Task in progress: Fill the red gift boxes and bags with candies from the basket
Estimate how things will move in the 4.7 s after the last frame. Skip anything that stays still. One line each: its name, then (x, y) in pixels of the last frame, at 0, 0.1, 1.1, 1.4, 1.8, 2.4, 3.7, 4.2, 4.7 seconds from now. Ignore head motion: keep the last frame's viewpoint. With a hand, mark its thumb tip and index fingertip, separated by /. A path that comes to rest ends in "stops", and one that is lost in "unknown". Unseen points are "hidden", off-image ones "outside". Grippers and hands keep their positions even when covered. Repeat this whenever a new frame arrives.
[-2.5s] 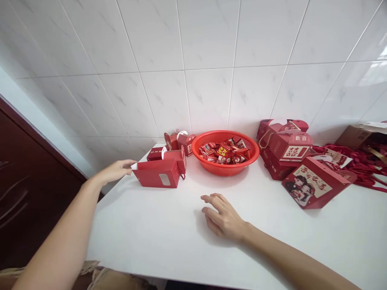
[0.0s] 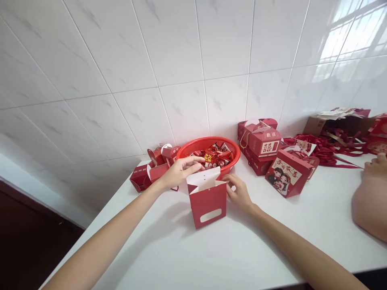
bunch of red and pink wrapped candies: hidden hidden hidden hidden hidden (212, 150) (220, 148) (213, 152) (209, 156)
left hand: (204, 166)/(205, 163) (202, 159)/(205, 158) (209, 176)/(214, 175) (210, 176)/(215, 178) (210, 166)/(216, 163) (209, 154)/(210, 146) (212, 159)/(209, 165) (207, 151)/(210, 150) (207, 150)/(210, 152)
right hand: (226, 185)/(221, 186) (228, 183)/(223, 185) (222, 188)/(219, 191) (221, 188)/(219, 191) (222, 189)/(218, 192) (214, 152)/(215, 149) (218, 145)/(223, 148) (213, 151)/(218, 151) (207, 160)/(214, 158)

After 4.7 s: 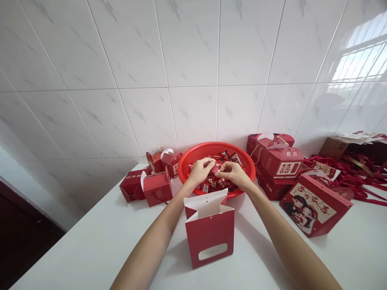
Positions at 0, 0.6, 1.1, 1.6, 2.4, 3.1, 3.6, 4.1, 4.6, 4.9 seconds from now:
bunch of red and pink wrapped candies: (216, 169) (220, 164) (224, 165) (224, 165) (222, 165) (227, 164) stops
left hand: (215, 162)/(217, 164) (208, 167)/(212, 163) (213, 186)/(212, 186) (207, 182)/(208, 179) (215, 161)/(215, 162) (213, 190)/(209, 185) (211, 194)/(213, 191) (212, 193)/(211, 190) (211, 196)/(212, 194) (216, 190)/(212, 189)
right hand: (214, 174)/(223, 172) (221, 169)/(222, 163) (224, 167)/(224, 159) (224, 167)/(224, 159) (222, 166)/(224, 161) (226, 162)/(228, 160) stops

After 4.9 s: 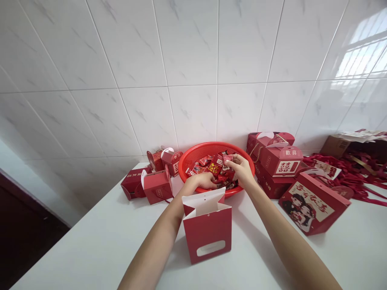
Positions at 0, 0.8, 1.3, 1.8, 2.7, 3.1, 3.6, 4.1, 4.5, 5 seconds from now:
bunch of red and pink wrapped candies: (226, 162) (227, 157) (226, 157) (224, 157) (226, 158) (226, 157) (227, 156) (237, 142) (235, 150) (208, 170)
left hand: (215, 188)/(211, 187) (219, 165)/(217, 169) (221, 163)/(221, 166) (216, 162)/(216, 166) (214, 190)/(216, 190) (210, 189)/(214, 190) (214, 162)/(215, 162) (220, 159)/(221, 157) (221, 193)/(224, 190) (196, 214)/(204, 207)
right hand: (225, 161)/(228, 158) (230, 156)/(233, 155) (229, 156)/(233, 156) (228, 156)/(234, 156) (229, 155)/(234, 156) (229, 155)/(234, 154) (229, 153)/(235, 153) (242, 141)/(247, 138) (246, 148)/(250, 142) (216, 173)/(218, 163)

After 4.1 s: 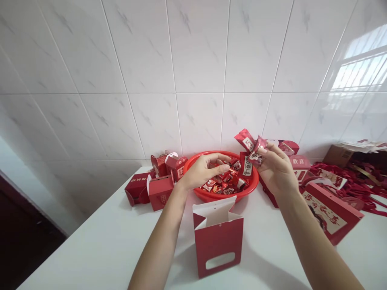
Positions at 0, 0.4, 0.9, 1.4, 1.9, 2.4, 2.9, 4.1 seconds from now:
red gift bag with window: (219, 241) (219, 241) (218, 241) (220, 240) (221, 239) (226, 222) (237, 225) (234, 213)
bunch of red and pink wrapped candies: (250, 151) (253, 161) (226, 180) (226, 196) hidden hidden hidden hidden
left hand: (233, 167)/(232, 165) (237, 204)/(238, 201) (209, 226)/(216, 218) (210, 223)/(219, 210) (210, 226)/(223, 213) (208, 199)/(222, 193) (212, 194)/(221, 168) (208, 182)/(216, 178)
right hand: (257, 151)/(260, 147) (267, 159)/(269, 152) (236, 183)/(236, 173) (233, 200)/(231, 197) (225, 205)/(220, 200) (242, 215)/(229, 171) (246, 180)/(245, 169) (246, 178)/(240, 180)

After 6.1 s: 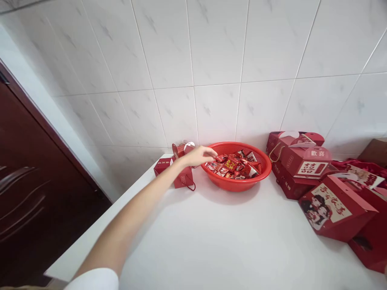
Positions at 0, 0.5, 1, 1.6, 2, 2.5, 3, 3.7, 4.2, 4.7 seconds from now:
small red gift box with white flaps: (163, 168) (163, 170) (143, 182) (219, 215) (217, 216) (219, 216) (222, 213) (219, 219) (226, 207) (229, 209)
left hand: (212, 160)/(216, 157) (162, 176)/(159, 161) (147, 161)/(146, 155) (218, 189)/(223, 191) (213, 192)/(218, 191) (216, 196)/(216, 192) (221, 200)/(216, 194) (198, 220)/(217, 195) (209, 210)/(218, 185) (209, 189)/(210, 178)

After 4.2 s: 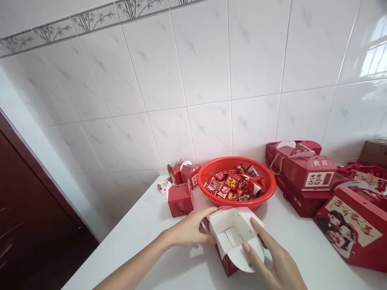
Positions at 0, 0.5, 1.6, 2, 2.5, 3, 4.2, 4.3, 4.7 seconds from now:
bunch of red candy packets: hidden hidden (229, 179) (233, 190) (232, 192) (235, 185) (278, 205) (278, 206) (274, 211)
left hand: (216, 248)/(222, 211) (212, 219)/(212, 203) (234, 179)/(233, 177) (237, 197)/(232, 194) (234, 199)/(226, 194) (241, 194)/(227, 190) (281, 206)/(278, 196) (275, 202)/(273, 193) (275, 205)/(272, 203)
right hand: (248, 243)/(250, 219) (272, 214)/(265, 206) (273, 214)/(268, 210) (274, 215)/(268, 211) (275, 216)/(268, 212) (276, 217)/(269, 213) (279, 214)/(271, 203) (278, 214)/(272, 203) (275, 219)/(267, 207)

